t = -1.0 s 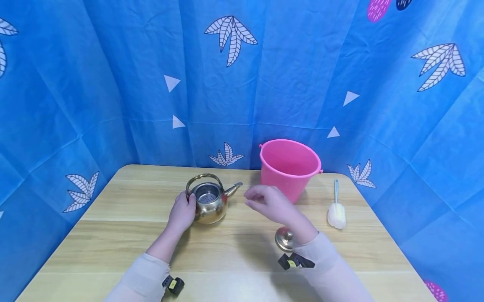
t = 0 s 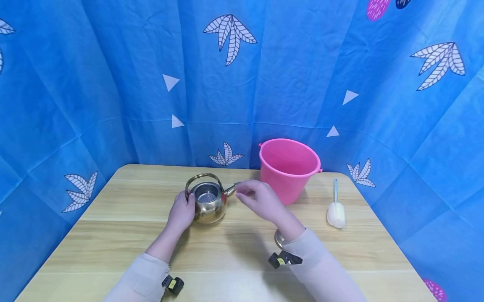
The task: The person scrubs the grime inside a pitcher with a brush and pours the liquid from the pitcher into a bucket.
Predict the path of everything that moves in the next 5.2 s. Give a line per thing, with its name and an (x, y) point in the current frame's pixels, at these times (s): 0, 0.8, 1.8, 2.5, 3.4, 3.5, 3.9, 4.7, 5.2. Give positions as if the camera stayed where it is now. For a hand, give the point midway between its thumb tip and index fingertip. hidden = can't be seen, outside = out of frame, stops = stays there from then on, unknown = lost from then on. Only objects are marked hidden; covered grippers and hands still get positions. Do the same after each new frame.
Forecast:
right hand: (232, 193) (225, 190) (217, 189) (212, 190) (201, 194) (200, 195) (198, 198) (196, 202) (196, 203)

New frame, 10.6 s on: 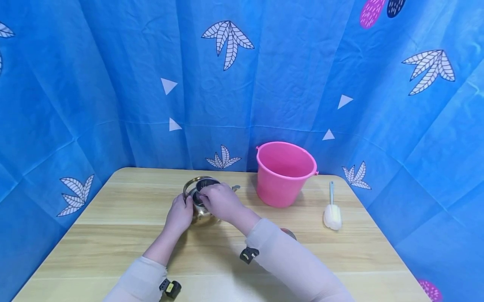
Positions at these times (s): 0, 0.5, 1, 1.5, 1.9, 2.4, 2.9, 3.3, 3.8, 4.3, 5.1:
metal mesh tea strainer: (208, 187) (210, 187) (211, 189) (214, 191) (218, 193) (222, 197) (226, 200) (229, 202) (232, 204) (235, 207) (239, 212)
right hand: (198, 200) (199, 200) (200, 203) (204, 207) (206, 208) (212, 213) (220, 218) (222, 220) (224, 222) (228, 225) (232, 230)

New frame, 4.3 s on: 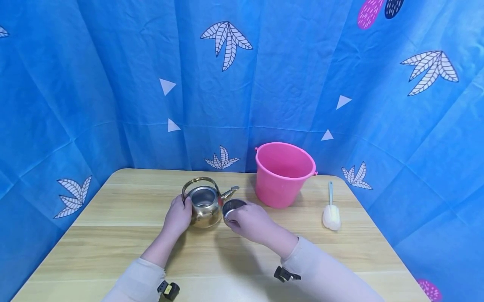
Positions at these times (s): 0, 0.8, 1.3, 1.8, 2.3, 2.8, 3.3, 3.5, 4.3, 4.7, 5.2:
metal mesh tea strainer: (234, 208) (238, 214) (241, 219) (244, 222) (245, 225) (247, 228) (247, 230) (248, 231) stops
right hand: (226, 226) (231, 232) (233, 235) (237, 239) (240, 243) (244, 245) (247, 247) (247, 247) (249, 250) stops

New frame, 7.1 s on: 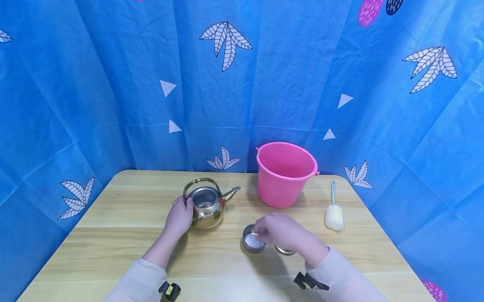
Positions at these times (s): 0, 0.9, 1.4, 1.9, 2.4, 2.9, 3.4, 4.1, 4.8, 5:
right hand: (254, 238) (260, 234) (267, 230) (275, 227) (283, 220) (289, 215) (295, 208) (307, 199) (317, 185) (320, 180)

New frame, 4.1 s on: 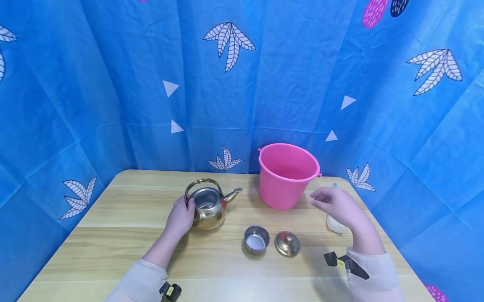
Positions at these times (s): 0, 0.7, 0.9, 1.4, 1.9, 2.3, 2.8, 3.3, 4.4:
right hand: (309, 201) (319, 186) (323, 182) (329, 177) (332, 175) (335, 171) (336, 172) (337, 180) (329, 191)

